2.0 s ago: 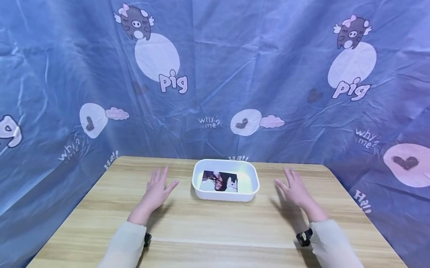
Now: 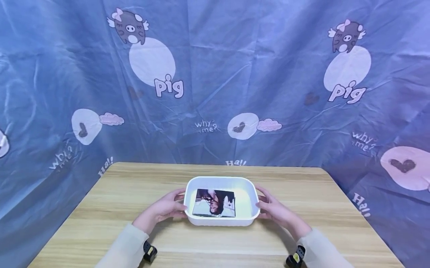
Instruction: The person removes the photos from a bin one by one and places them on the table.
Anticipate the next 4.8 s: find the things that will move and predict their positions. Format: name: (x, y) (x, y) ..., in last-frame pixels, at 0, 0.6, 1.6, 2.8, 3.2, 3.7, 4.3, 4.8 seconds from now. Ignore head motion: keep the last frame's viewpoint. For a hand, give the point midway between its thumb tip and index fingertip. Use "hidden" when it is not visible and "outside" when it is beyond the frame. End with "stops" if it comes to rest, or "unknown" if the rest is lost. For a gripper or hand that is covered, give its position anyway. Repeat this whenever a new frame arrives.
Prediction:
white plastic bin: (222, 201) (220, 213) stops
photo of a dark-haired person with white areas: (214, 203) (213, 215) (213, 215) (214, 217) (214, 216) (216, 213) (240, 174) (259, 168)
left hand: (189, 202) (185, 214) stops
right hand: (260, 198) (261, 210) (222, 202) (222, 216) (223, 210) (228, 202) (256, 174) (273, 171)

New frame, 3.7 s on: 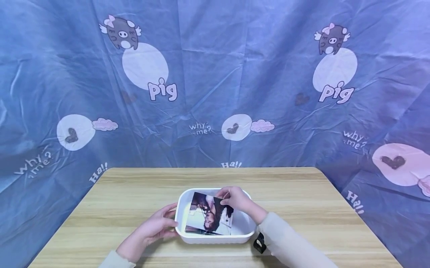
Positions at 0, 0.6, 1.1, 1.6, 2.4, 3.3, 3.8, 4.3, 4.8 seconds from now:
photo of a dark-haired person with white areas: (210, 214) (233, 173) (252, 167) (252, 180) (251, 183) stops
right hand: (223, 202) (250, 174) (267, 171) (266, 183) (268, 182) (239, 174) (216, 200) (215, 209) (217, 216)

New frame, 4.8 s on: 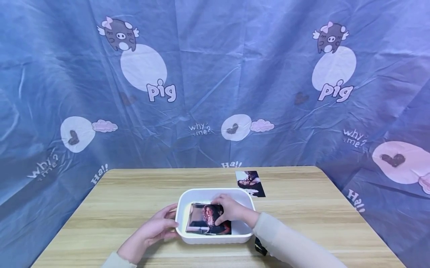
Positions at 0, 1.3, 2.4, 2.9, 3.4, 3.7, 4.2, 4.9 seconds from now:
photo of a red-haired woman in a dark dress: (209, 219) (212, 215) (244, 170) (267, 174) (271, 181) (272, 182) (272, 186) (272, 186)
right hand: (217, 217) (223, 203) (259, 168) (283, 175) (286, 183) (289, 185) (292, 177) (263, 164)

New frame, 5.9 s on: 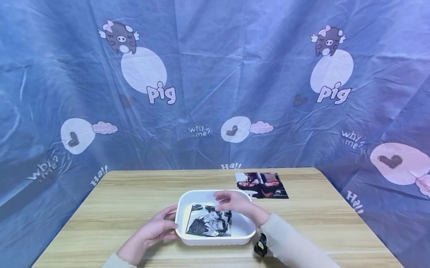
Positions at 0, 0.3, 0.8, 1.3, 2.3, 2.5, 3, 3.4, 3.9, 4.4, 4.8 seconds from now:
black-and-white photo of a couple: (209, 220) (209, 220) (209, 220) (209, 220) (214, 200) (222, 190) (248, 174) (269, 174) (283, 182) (285, 184) (286, 186)
right hand: (218, 204) (217, 214) (218, 220) (219, 219) (228, 191) (236, 182) (265, 172) (285, 176) (302, 184) (303, 186) (297, 176)

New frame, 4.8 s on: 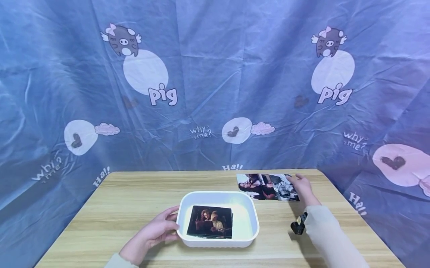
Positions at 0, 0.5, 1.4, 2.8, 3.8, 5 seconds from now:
dark warm-toned photo of two people: (210, 222) (210, 222) (210, 222) (210, 220) (214, 201) (277, 173)
right hand: (298, 177) (270, 170) (220, 202) (220, 215) (226, 193) (293, 175)

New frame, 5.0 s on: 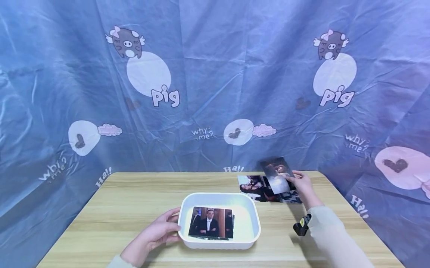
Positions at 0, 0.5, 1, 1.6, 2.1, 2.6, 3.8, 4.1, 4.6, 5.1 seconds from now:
dark warm-toned photo of two people: (279, 175) (298, 183) (300, 187) (303, 191) stops
photo of a man in a dark suit: (211, 223) (211, 223) (211, 223) (211, 223) (211, 223) (211, 223) (211, 222) (212, 222) (211, 218) (212, 209)
right hand: (295, 177) (317, 186) unknown

